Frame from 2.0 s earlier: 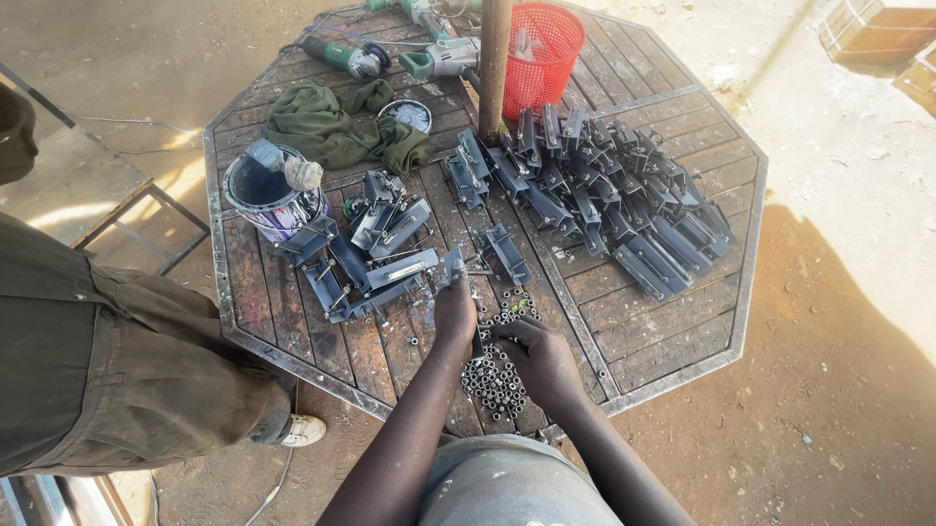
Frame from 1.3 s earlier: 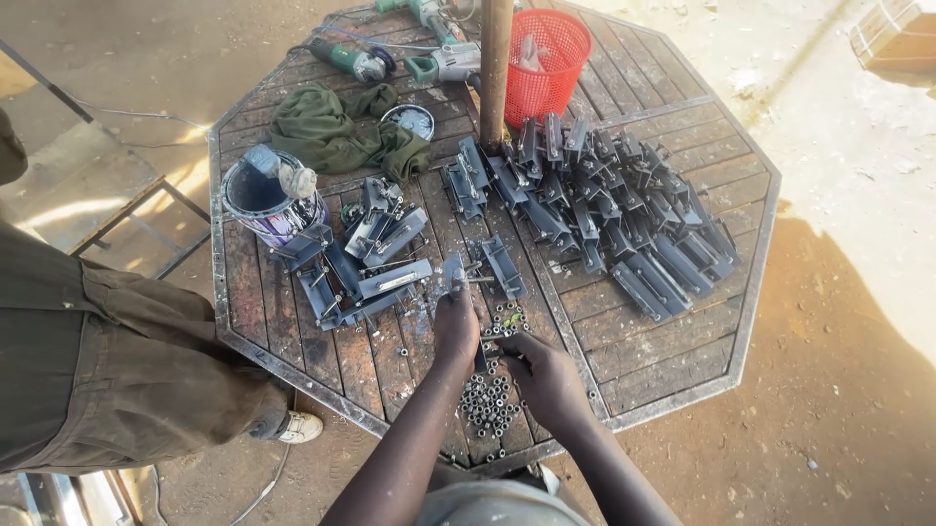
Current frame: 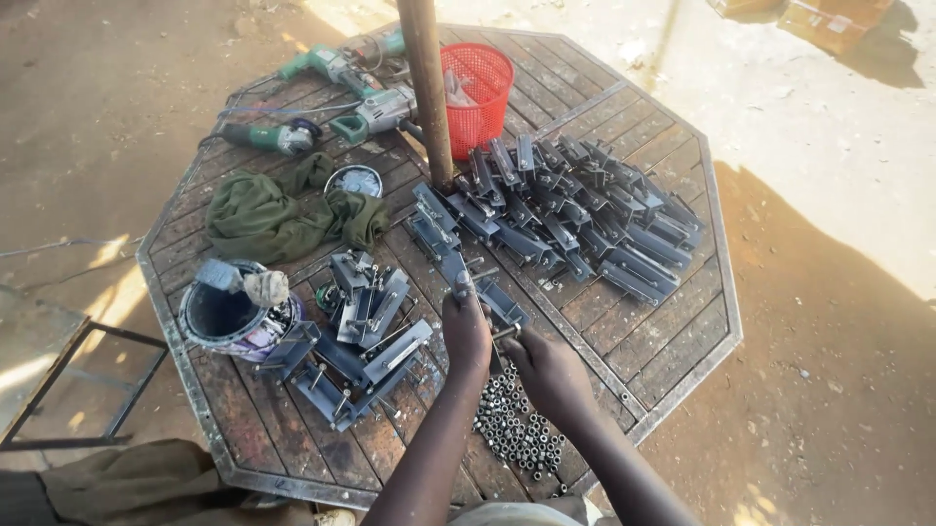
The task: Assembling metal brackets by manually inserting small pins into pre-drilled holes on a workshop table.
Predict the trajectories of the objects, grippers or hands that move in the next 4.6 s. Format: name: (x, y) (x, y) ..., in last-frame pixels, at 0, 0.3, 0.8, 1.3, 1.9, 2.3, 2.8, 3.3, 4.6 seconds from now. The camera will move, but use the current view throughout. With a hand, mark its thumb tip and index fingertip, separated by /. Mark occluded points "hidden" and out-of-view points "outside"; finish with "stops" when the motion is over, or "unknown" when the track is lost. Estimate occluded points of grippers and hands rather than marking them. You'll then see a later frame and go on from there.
grey metal bracket with bolts: (472, 308) (472, 310) (464, 315) (470, 324) (479, 336) (492, 341) (490, 342) (488, 341) (464, 342)
small steel nut: (515, 330) (516, 330) (511, 335) (512, 348) (517, 359) (525, 371) (523, 376) (522, 376) (496, 363)
left hand: (459, 283)/(475, 295) (459, 284)/(478, 298) (450, 286)/(472, 303) (460, 296)/(479, 312) (459, 309)/(489, 321) (480, 312)/(507, 327) (481, 310)/(510, 329) (482, 309)/(509, 332) (449, 310)/(472, 329)
right hand: (504, 342)/(516, 354) (507, 352)/(507, 342) (510, 340)/(514, 365) (502, 363)/(510, 377) (553, 357)/(543, 345) (550, 324)/(548, 310) (532, 318)/(533, 306) (531, 324)/(538, 300) (529, 387)/(494, 371)

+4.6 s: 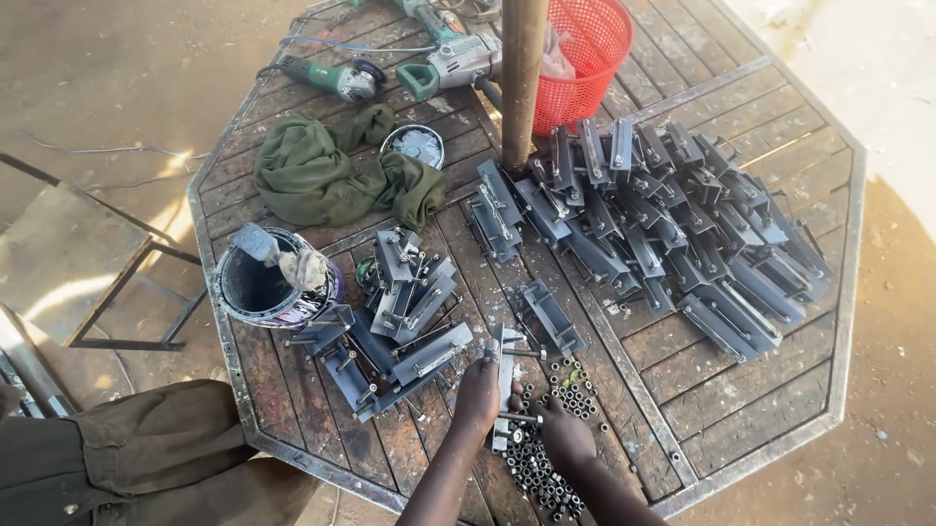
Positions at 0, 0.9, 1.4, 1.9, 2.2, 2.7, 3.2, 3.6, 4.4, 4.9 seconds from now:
grey metal bracket with bolts: (503, 384) (503, 392) (505, 397) (528, 395) (533, 398) (535, 398) (528, 393) (531, 394) (534, 394) (540, 398)
left hand: (493, 344)/(516, 368) (491, 359)/(514, 376) (495, 359)/(515, 383) (528, 382)/(536, 403) (532, 386)/(539, 401) (537, 381)/(545, 410) (529, 375)/(542, 406) (531, 379)/(544, 410) (532, 378)/(543, 402) (548, 387)/(552, 407)
right hand: (566, 432)/(530, 401) (547, 431)/(521, 414) (565, 388)/(568, 388) (559, 389)/(574, 377) (568, 396)/(572, 378) (568, 380)/(582, 392) (567, 396)/(585, 390) (571, 388)/(569, 371) (568, 385)/(575, 369) (583, 388)/(572, 393)

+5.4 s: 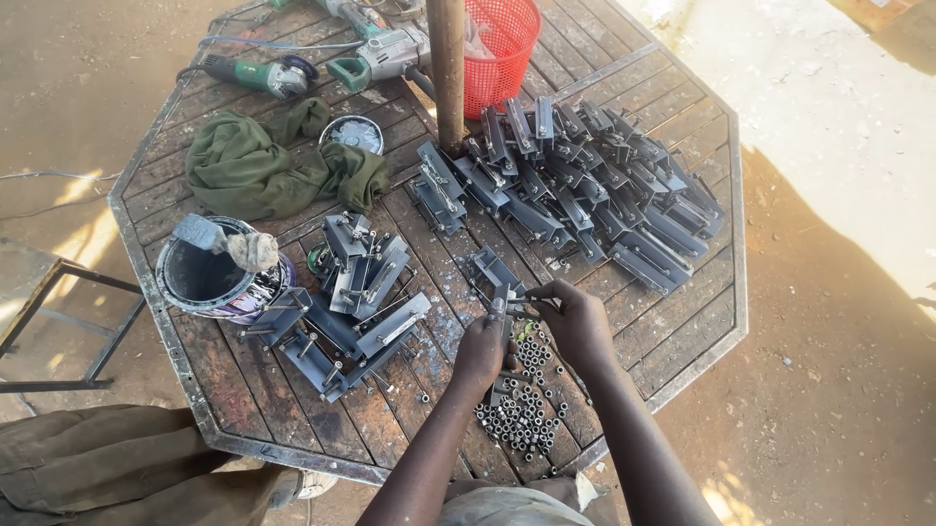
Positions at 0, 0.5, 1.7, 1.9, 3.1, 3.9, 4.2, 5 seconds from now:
grey metal bracket with bolts: (499, 336) (501, 335) (503, 326) (503, 327) (501, 328) (387, 296) (334, 301) (355, 305)
left hand: (496, 313)/(509, 325) (496, 308)/(511, 321) (503, 302)/(510, 323) (505, 302)/(512, 327) (503, 292)/(515, 327) (394, 299)/(406, 311) (352, 274)/(332, 286) (497, 326)/(478, 327)
right hand: (533, 306)/(529, 291) (530, 304)/(536, 299) (540, 289)/(543, 309) (527, 306)/(536, 295) (532, 318)/(539, 306) (564, 311)/(555, 317) (549, 335)/(550, 338) (549, 358)/(544, 340)

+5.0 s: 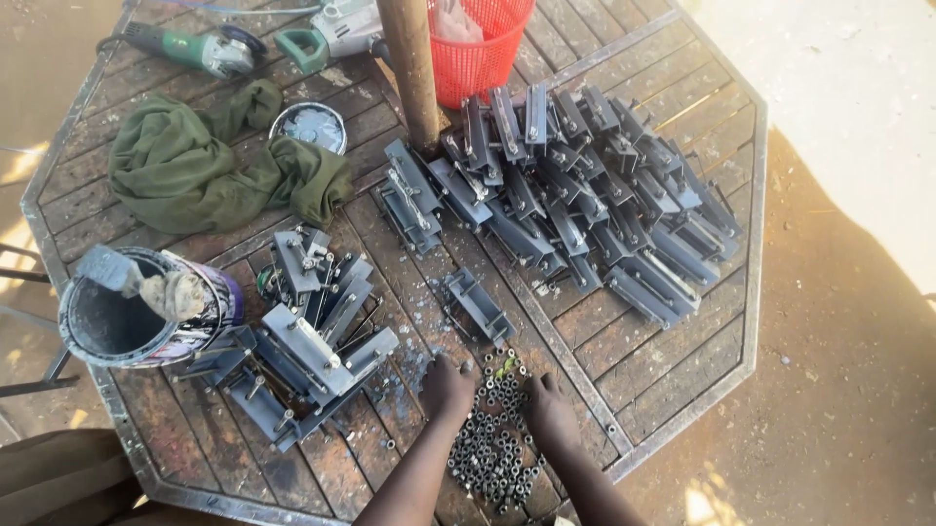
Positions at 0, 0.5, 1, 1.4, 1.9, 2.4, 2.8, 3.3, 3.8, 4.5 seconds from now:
grey metal bracket with bolts: (477, 305) (477, 305) (488, 303) (486, 324) (490, 337) (440, 377) (454, 376) (447, 402) (447, 397) (450, 395)
small steel nut: hidden hidden hidden hidden hidden (512, 386) (500, 409) (495, 429) (502, 427) (492, 430)
left hand: (472, 369)/(451, 368) (476, 319)/(455, 331) (485, 313)/(469, 315) (481, 326)/(462, 314) (495, 300)/(509, 331) (419, 343)/(451, 356) (429, 340)/(432, 341) (424, 368)/(430, 367) (423, 362)/(430, 359) (431, 363)/(438, 362)
right hand: (528, 410)/(524, 388) (526, 411)/(525, 395) (547, 329)/(541, 329) (491, 337)/(494, 338) (501, 348)/(499, 357) (521, 390)/(516, 375) (502, 412)/(498, 395) (492, 440)/(494, 422) (512, 412)/(496, 426) (494, 424)/(492, 448)

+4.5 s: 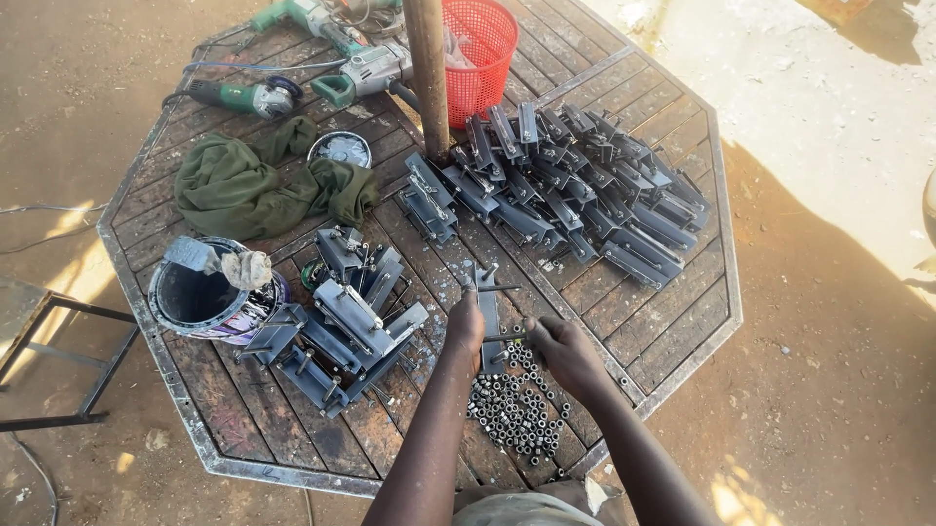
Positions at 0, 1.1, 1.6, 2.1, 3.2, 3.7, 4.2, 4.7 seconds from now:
grey metal bracket with bolts: (487, 320) (494, 319) (482, 316) (474, 315) (483, 312) (491, 313) (507, 318) (524, 312)
left hand: (471, 287)/(474, 300) (476, 288)/(477, 300) (461, 291)/(466, 302) (456, 293)/(459, 304) (464, 290)/(468, 297) (479, 289)/(479, 299) (505, 288)/(520, 302) (521, 295)/(531, 306)
right hand: (528, 324)/(527, 349) (529, 347)/(543, 319) (557, 335)/(548, 323) (513, 352)/(509, 331) (516, 347)/(513, 330) (553, 312)/(543, 335) (573, 300)/(556, 298) (559, 291)/(557, 272)

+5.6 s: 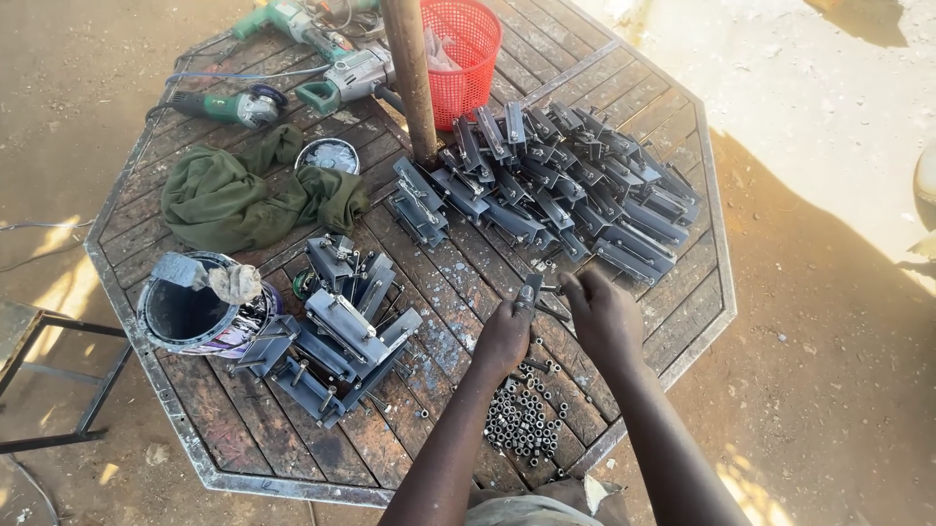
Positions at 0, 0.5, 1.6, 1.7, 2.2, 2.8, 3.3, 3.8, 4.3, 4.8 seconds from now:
grey metal bracket with bolts: (525, 307) (521, 314) (460, 324) (464, 324) (470, 329) (493, 336) (504, 340) (504, 343) (493, 345) (476, 339)
small steel nut: hidden hidden hidden hidden (521, 366) (540, 309) (552, 317) (545, 321) (528, 319) (511, 315)
left hand: (523, 297)/(526, 316) (516, 299)/(520, 315) (451, 304)/(466, 310) (454, 300)/(470, 310) (462, 305)/(478, 314) (495, 307)/(491, 311) (509, 305)/(506, 308) (493, 299)/(515, 328) (478, 312)/(504, 330) (459, 310)/(475, 318)
right hand: (560, 278)/(570, 293) (563, 285)/(566, 304) (502, 396)/(480, 395) (498, 409)/(487, 393) (519, 361)/(516, 365) (538, 321)/(542, 303) (549, 317)/(547, 314) (548, 310)/(540, 326) (526, 307)/(522, 319) (513, 301)/(509, 339)

